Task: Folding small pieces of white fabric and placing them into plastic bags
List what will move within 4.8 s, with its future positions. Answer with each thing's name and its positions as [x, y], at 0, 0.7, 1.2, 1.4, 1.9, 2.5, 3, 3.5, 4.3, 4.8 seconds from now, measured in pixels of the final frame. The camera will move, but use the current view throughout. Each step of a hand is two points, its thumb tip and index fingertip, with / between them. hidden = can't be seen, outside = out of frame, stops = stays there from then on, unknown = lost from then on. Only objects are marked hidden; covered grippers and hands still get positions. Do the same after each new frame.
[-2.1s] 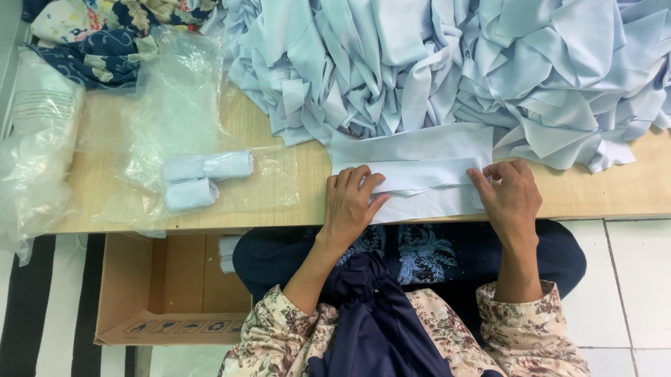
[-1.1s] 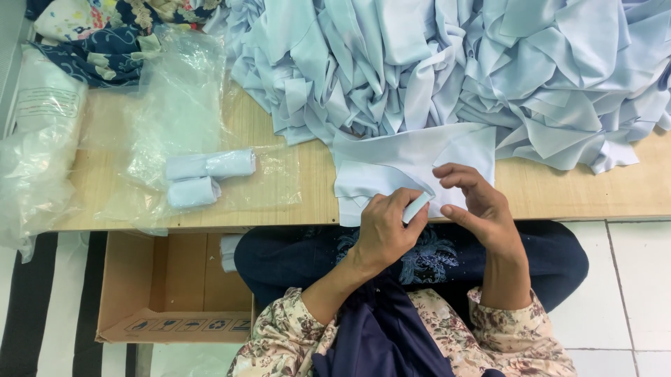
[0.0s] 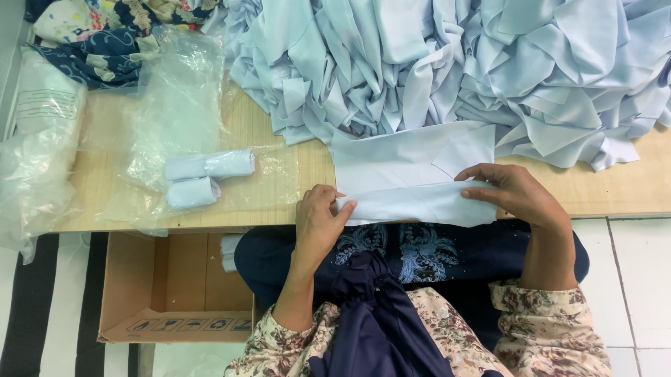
left hand: [354, 203]/[340, 203] [352, 207]/[338, 214] [350, 209]/[336, 195] [366, 224]/[356, 203] [355, 221]/[358, 216] [356, 223]/[359, 220] [347, 221]/[350, 217] [347, 198]/[345, 193] [342, 194]/[341, 189] [339, 191]/[339, 187]
right hand: [464, 191]/[458, 184] [479, 188]/[471, 170] [479, 188]/[476, 166] [480, 200]/[483, 181] [418, 228]/[423, 206] [415, 218]/[413, 203] [460, 214]/[453, 205] [470, 187]/[469, 175] [480, 187]/[477, 164] [478, 183]/[477, 160]

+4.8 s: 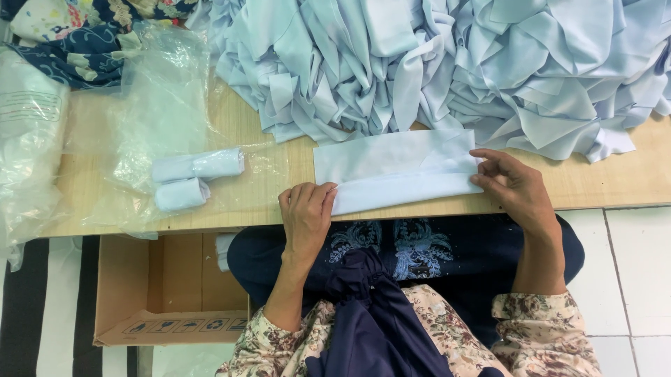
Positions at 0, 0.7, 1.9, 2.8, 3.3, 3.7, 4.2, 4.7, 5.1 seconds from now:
wide white fabric piece: [396, 173] [399, 174] [400, 188] [399, 187] [395, 187] [395, 187] [391, 188] [385, 190] [381, 190]
left hand: [333, 190]/[332, 186] [328, 161]/[325, 150] [317, 198]/[318, 192] [406, 187]/[419, 182] [439, 193]/[442, 181] [438, 193]/[444, 182] [439, 195]/[438, 188] [427, 196]/[430, 166] [419, 177]/[422, 166]
right hand: [474, 180]/[472, 156] [469, 148]/[478, 130] [484, 178]/[475, 169] [480, 172]/[476, 164] [478, 165]/[482, 157] [459, 172]/[479, 182] [452, 181]/[460, 167] [437, 186]/[452, 151] [423, 203]/[441, 154]

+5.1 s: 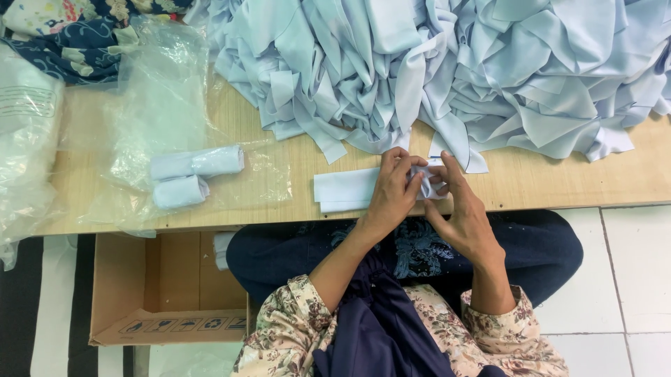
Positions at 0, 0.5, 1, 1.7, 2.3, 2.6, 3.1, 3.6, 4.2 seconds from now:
wide white fabric piece: [383, 187] [384, 187] [377, 188] [367, 189] [367, 189] [364, 191] [392, 192] stops
left hand: [421, 175]/[424, 164] [413, 172]/[423, 164] [406, 162]/[415, 159] [405, 162]/[414, 153] [393, 165]/[409, 151] [390, 167]/[404, 155] [362, 218]/[361, 200] [368, 217]/[364, 212] [380, 216]/[383, 202]
right hand: [425, 201]/[444, 151] [423, 193]/[449, 161] [422, 195]/[429, 168] [419, 202]/[423, 173] [401, 191]/[415, 163] [399, 186]/[410, 157] [424, 177]/[430, 146] [423, 176]/[430, 143] [419, 176]/[410, 145]

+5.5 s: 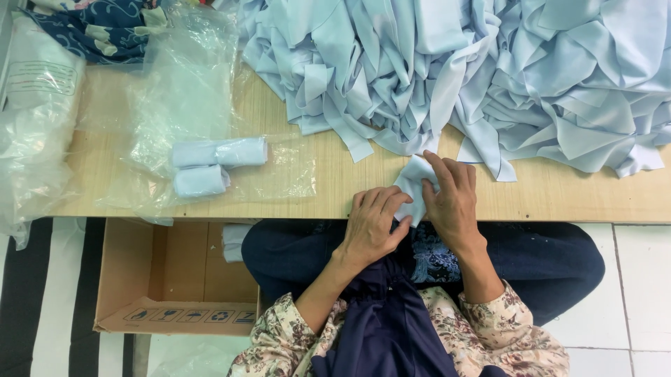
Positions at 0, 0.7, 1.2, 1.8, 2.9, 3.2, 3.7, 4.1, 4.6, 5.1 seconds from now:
wide white fabric piece: [414, 186] [411, 190] [411, 193] [408, 196] [390, 177] [383, 171] [386, 172] [386, 176] [356, 190] [306, 198]
clear plastic bag with fabric rolls: [226, 167] [226, 167] [226, 167] [226, 167] [226, 167] [226, 167] [226, 167] [229, 161] [248, 173] [245, 184]
left hand: [411, 217]/[411, 197] [415, 218]/[410, 210] [405, 217]/[407, 211] [401, 203]/[403, 183] [383, 187]/[382, 176] [372, 182]/[375, 170] [320, 168]/[316, 163] [303, 172]/[299, 170] [318, 198]/[314, 192] [318, 201]/[319, 200]
right hand: [427, 179]/[427, 151] [422, 202]/[416, 171] [415, 196]/[420, 174] [416, 201]/[409, 197] [392, 186]/[385, 166] [390, 180]/[382, 160] [394, 179]/[390, 166] [393, 186]/[390, 168] [357, 197]/[360, 179] [325, 201]/[322, 203]

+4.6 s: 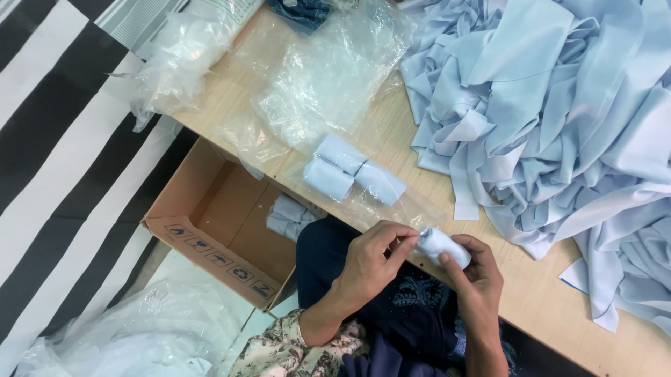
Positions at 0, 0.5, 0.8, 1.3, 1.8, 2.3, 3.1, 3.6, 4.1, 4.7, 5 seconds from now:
wide white fabric piece: [443, 248] [395, 230] [380, 222] [358, 209] [360, 213] [325, 210] [240, 225] [249, 211] [259, 203] hidden hidden
clear plastic bag with fabric rolls: [360, 180] [356, 192] [354, 191] [353, 190] [353, 191] [331, 192] [233, 207] [238, 202] [246, 194] [257, 182] [257, 182]
left hand: [416, 242]/[414, 234] [419, 248]/[420, 247] [418, 252]/[419, 251] [365, 251]/[389, 228] [389, 249]/[392, 234] [336, 239]/[342, 232] [222, 216]/[214, 215] [237, 202]/[217, 206] [255, 195]/[235, 192] [231, 188]/[206, 184] [292, 149]/[290, 134]
right hand: [443, 256]/[453, 240] [412, 243]/[406, 243] [399, 245]/[402, 211] [392, 237]/[390, 224] [424, 304]/[406, 300] [347, 236]/[341, 224] [229, 216]/[240, 195] [269, 200]/[256, 191] [273, 200]/[261, 194] [231, 226]/[219, 218] [389, 230]/[377, 210]

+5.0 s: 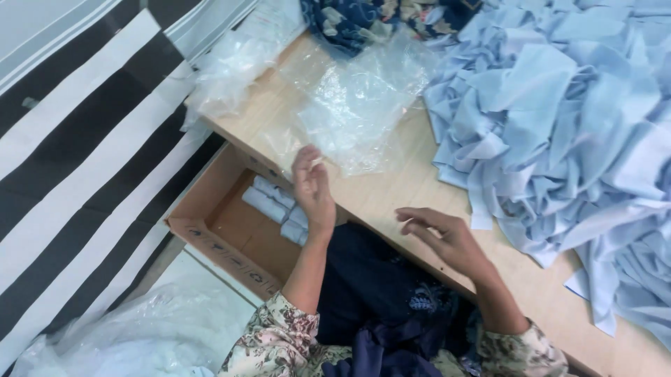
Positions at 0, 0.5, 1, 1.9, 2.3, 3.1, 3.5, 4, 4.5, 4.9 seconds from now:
white fabric piece with curved seam: hidden hidden [572, 172] [512, 262] [470, 247] [467, 249] [471, 239] [482, 241] stops
left hand: [320, 163]/[319, 150] [539, 185]/[560, 187] [508, 190]/[518, 186] [505, 227]/[513, 221] [411, 217]/[428, 218] [471, 208]/[463, 205] [453, 191]/[444, 192] [452, 201]/[449, 185] [443, 272]/[451, 245] [435, 273]/[445, 247]
right hand: [409, 227]/[398, 211] [642, 172]/outside [575, 211]/[580, 211] [541, 318]/[516, 302] [542, 311]/[525, 307] [491, 251]/[487, 244] [513, 243]/[512, 234] [558, 236]/[563, 231] [508, 266]/[512, 256] [517, 268]/[523, 261]

